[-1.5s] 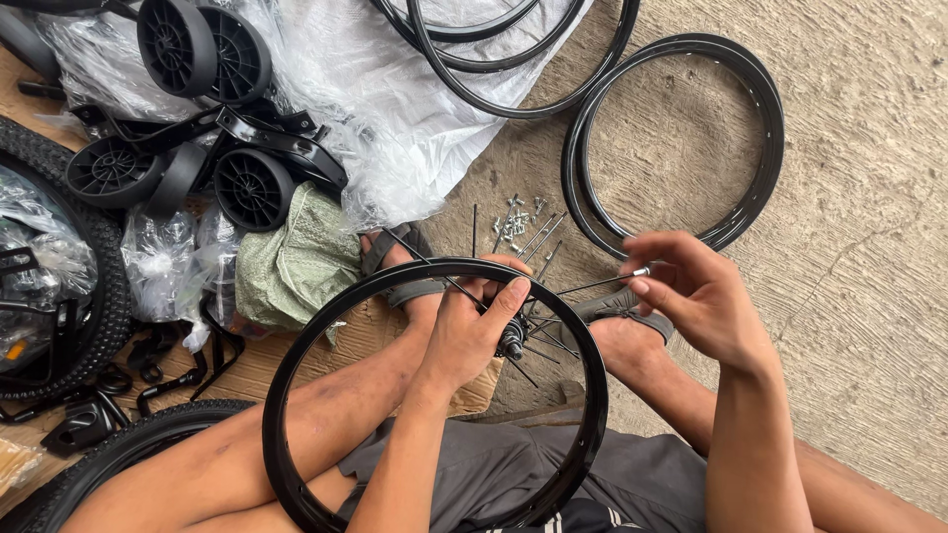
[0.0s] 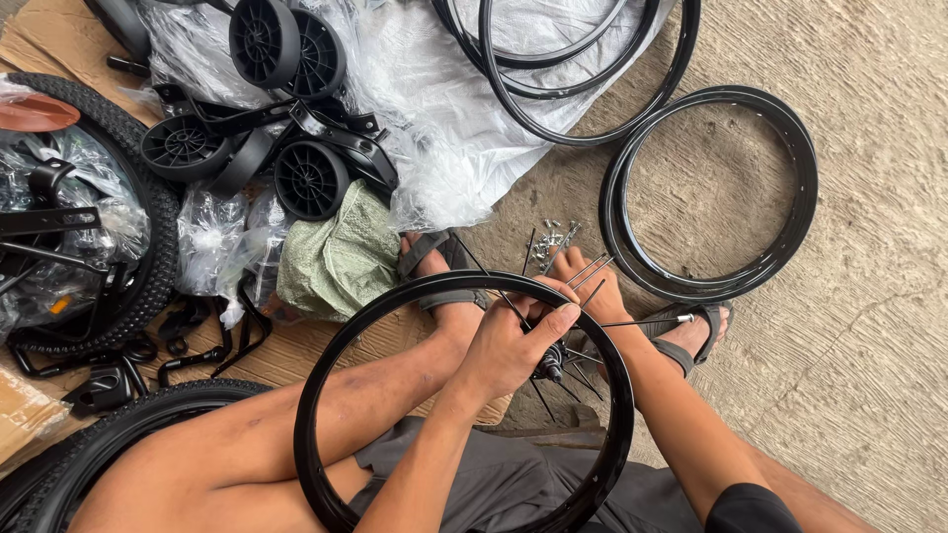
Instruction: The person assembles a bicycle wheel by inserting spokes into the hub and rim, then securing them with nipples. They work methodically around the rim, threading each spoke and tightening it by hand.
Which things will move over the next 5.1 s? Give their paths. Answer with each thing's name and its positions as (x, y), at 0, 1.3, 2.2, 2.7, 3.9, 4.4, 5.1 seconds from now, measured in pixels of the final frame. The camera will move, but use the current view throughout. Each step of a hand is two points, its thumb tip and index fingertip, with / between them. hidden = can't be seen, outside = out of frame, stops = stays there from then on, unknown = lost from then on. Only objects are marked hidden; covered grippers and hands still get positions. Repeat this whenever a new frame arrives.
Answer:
black wheel rim: (464, 412) (487, 409) (507, 409) (507, 410) (505, 407) (506, 410) (496, 408)
black hub with spokes: (547, 357) (583, 357) (601, 361) (603, 365) (603, 363) (606, 368) (588, 365)
silver spoke nipple: (684, 318) (721, 331) (733, 334) (739, 335) (736, 335) hidden hidden
left hand: (573, 314)/(573, 306) (615, 317)/(609, 312) (644, 321)/(622, 326) (645, 323)/(620, 322) (644, 321)/(615, 321) (642, 324)/(624, 322) (624, 322)/(615, 316)
right hand: (527, 269)/(547, 237) (565, 214)/(550, 202) (540, 230)/(514, 213) (541, 227)/(522, 225) (544, 221)/(519, 222) (523, 234)/(571, 224) (524, 234)/(512, 223)

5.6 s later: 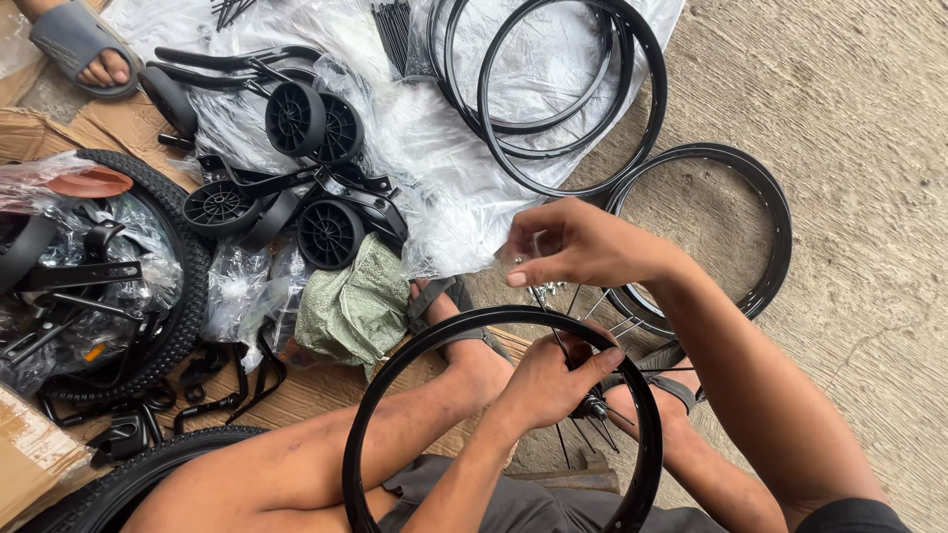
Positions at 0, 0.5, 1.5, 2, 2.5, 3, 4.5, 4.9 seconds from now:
black wheel rim: (502, 441) (506, 440) (504, 440) (503, 440) (483, 439) (475, 440) (499, 428) (497, 427)
black hub with spokes: (588, 398) (593, 399) (588, 398) (589, 398) (559, 386) (528, 400) (520, 417) (525, 419)
silver spoke nipple: hidden hidden hidden hidden hidden (619, 335) hidden (603, 325)
silver spoke nipple: (518, 262) (529, 267) (525, 261) (526, 262) (496, 259) (508, 292) hidden hidden
left hand: (619, 356)/(612, 351) (626, 360)/(615, 355) (620, 356)/(611, 351) (620, 356)/(611, 353) (588, 344)/(585, 342) (553, 347)/(550, 366) (497, 393)/(491, 383) (493, 396)/(491, 388)
right hand: (509, 277)/(530, 269) (514, 276)/(520, 280) (518, 272)/(534, 271) (520, 252)/(540, 255) (609, 416)/(618, 386) (590, 405)/(578, 389) (521, 447)/(535, 429) (533, 446)/(549, 426)

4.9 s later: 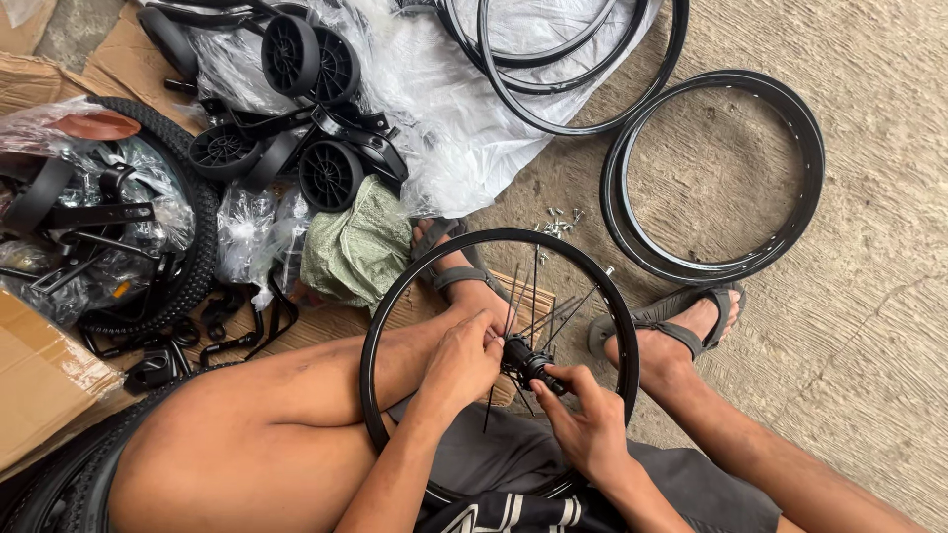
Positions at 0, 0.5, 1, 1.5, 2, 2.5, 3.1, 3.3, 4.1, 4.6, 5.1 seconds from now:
black wheel rim: (499, 370) (499, 370) (500, 371) (498, 375) (500, 372) (504, 375) (508, 368) (511, 361) (508, 351) stops
black hub with spokes: (527, 363) (541, 358) (547, 356) (509, 344) (504, 341) (503, 346) (510, 337) (514, 331) (505, 323) stops
left hand: (497, 340)/(495, 333) (518, 376)/(516, 361) (522, 370)/(523, 358) (484, 361)/(494, 344) (491, 363)/(495, 346) (496, 358)/(476, 347) (471, 322)/(488, 315) (457, 310)/(479, 299) (451, 296)/(474, 294) (453, 293)/(478, 292) (459, 296)/(483, 296)
right hand: (534, 387)/(550, 369) (544, 379)/(561, 364) (550, 375)/(568, 363) (532, 384)/(546, 364) (512, 365)/(515, 356) (505, 346)/(509, 343) (514, 333)/(514, 331) (511, 327)/(519, 335) (506, 307)/(517, 316) (509, 307)/(521, 317) (513, 311)/(528, 320)

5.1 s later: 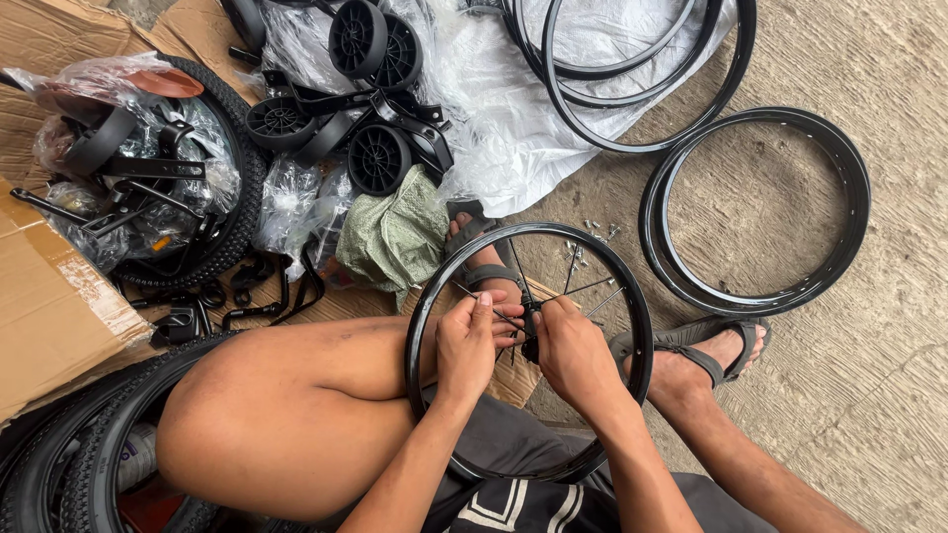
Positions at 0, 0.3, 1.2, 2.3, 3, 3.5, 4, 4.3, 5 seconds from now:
black wheel rim: (529, 355) (530, 352) (506, 326) (451, 392) (458, 389) (467, 386) (474, 382) (483, 384) (471, 384)
black hub with spokes: (530, 326) (527, 321) (508, 299) (481, 310) (487, 325) (487, 336) (495, 337) (508, 337) (496, 344)
silver spoke nipple: hidden hidden hidden (605, 292) (599, 291) (605, 288) (615, 292) (627, 295) (615, 301)
left hand: (483, 293)/(506, 297) (478, 290)/(501, 293) (491, 283)/(503, 274) (447, 287)/(472, 292) (457, 297)/(478, 322) (467, 300)/(484, 321) (473, 308)/(487, 331) (485, 313)/(499, 337) (468, 317)/(487, 342)
right hand: (535, 316)/(549, 327) (533, 311)/(544, 322) (515, 281)/(514, 286) (594, 372)/(586, 386) (609, 375)/(589, 382) (581, 260)/(602, 230) (570, 257)/(574, 247) (583, 235)/(593, 233) (576, 224)/(578, 213)

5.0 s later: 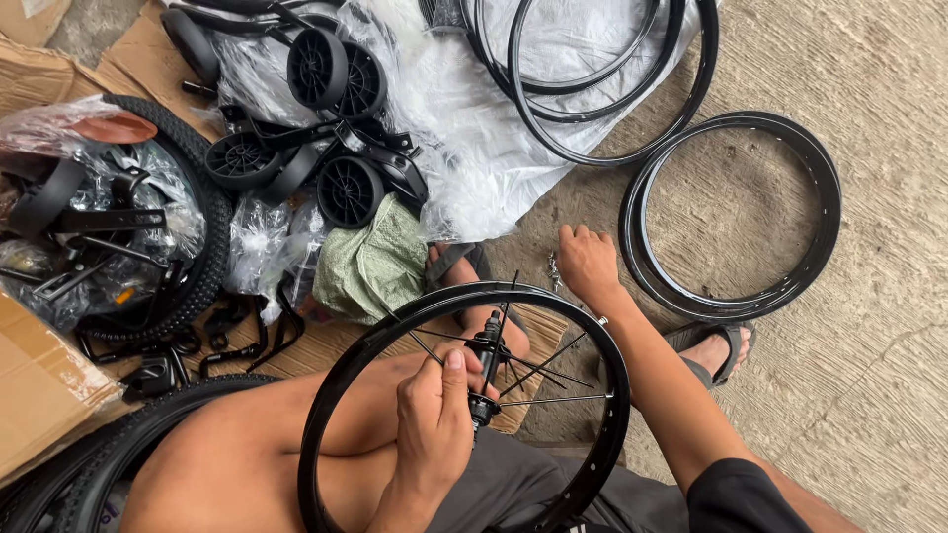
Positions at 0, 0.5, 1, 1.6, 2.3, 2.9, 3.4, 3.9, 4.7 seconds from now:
black wheel rim: (464, 419) (472, 419) (475, 420) (479, 420) stops
black hub with spokes: (486, 375) (494, 374) (498, 374) (505, 375) (504, 375) (503, 375) (504, 376) (507, 378) (510, 381)
silver spoke nipple: (603, 321) (612, 323) (617, 324) (624, 327) hidden hidden hidden hidden hidden
silver spoke nipple: hidden hidden (536, 268) (544, 272) (543, 276) (543, 277) (543, 277) (555, 279) (551, 283)
left hand: (455, 350)/(477, 373) (470, 351)/(490, 376) (472, 352)/(493, 375) (478, 354)/(498, 375) (475, 354)/(497, 377) (479, 354)/(498, 373) (478, 355)/(500, 375) stops
right hand: (557, 236)/(558, 226) (547, 207)/(544, 203) (544, 264)/(532, 257) (553, 273)/(544, 270) (537, 273)/(561, 273) (538, 273)/(547, 270) (534, 274)/(567, 271) (555, 270)/(577, 270) (552, 287)/(551, 283)

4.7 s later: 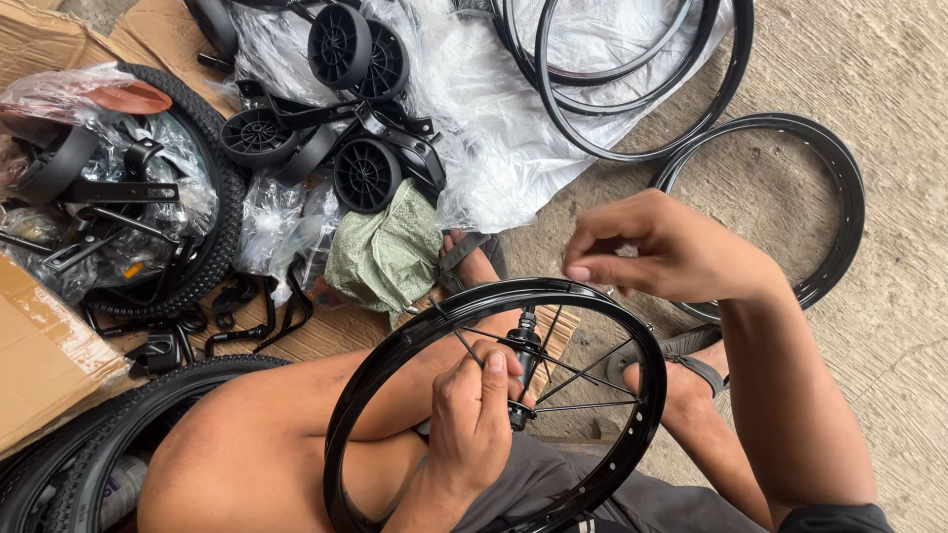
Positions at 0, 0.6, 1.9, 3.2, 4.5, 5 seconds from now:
black wheel rim: (495, 412) (484, 409) (500, 412) (500, 412) (517, 424) (523, 423)
black hub with spokes: (523, 375) (513, 370) (532, 372) (532, 374) (551, 379) (559, 380)
silver spoke nipple: (572, 278) (566, 254) (588, 265) (583, 272) hidden hidden
left hand: (495, 352)/(517, 374) (484, 350)/(504, 374) (508, 354)/(528, 374) (510, 353)/(531, 374) (539, 359)/(553, 384) (548, 358)/(558, 383)
right hand: (575, 283)/(571, 278) (578, 211)/(584, 219) (598, 241)/(571, 233) (586, 277)/(593, 274) (500, 292)/(481, 284) (485, 302)/(471, 287)

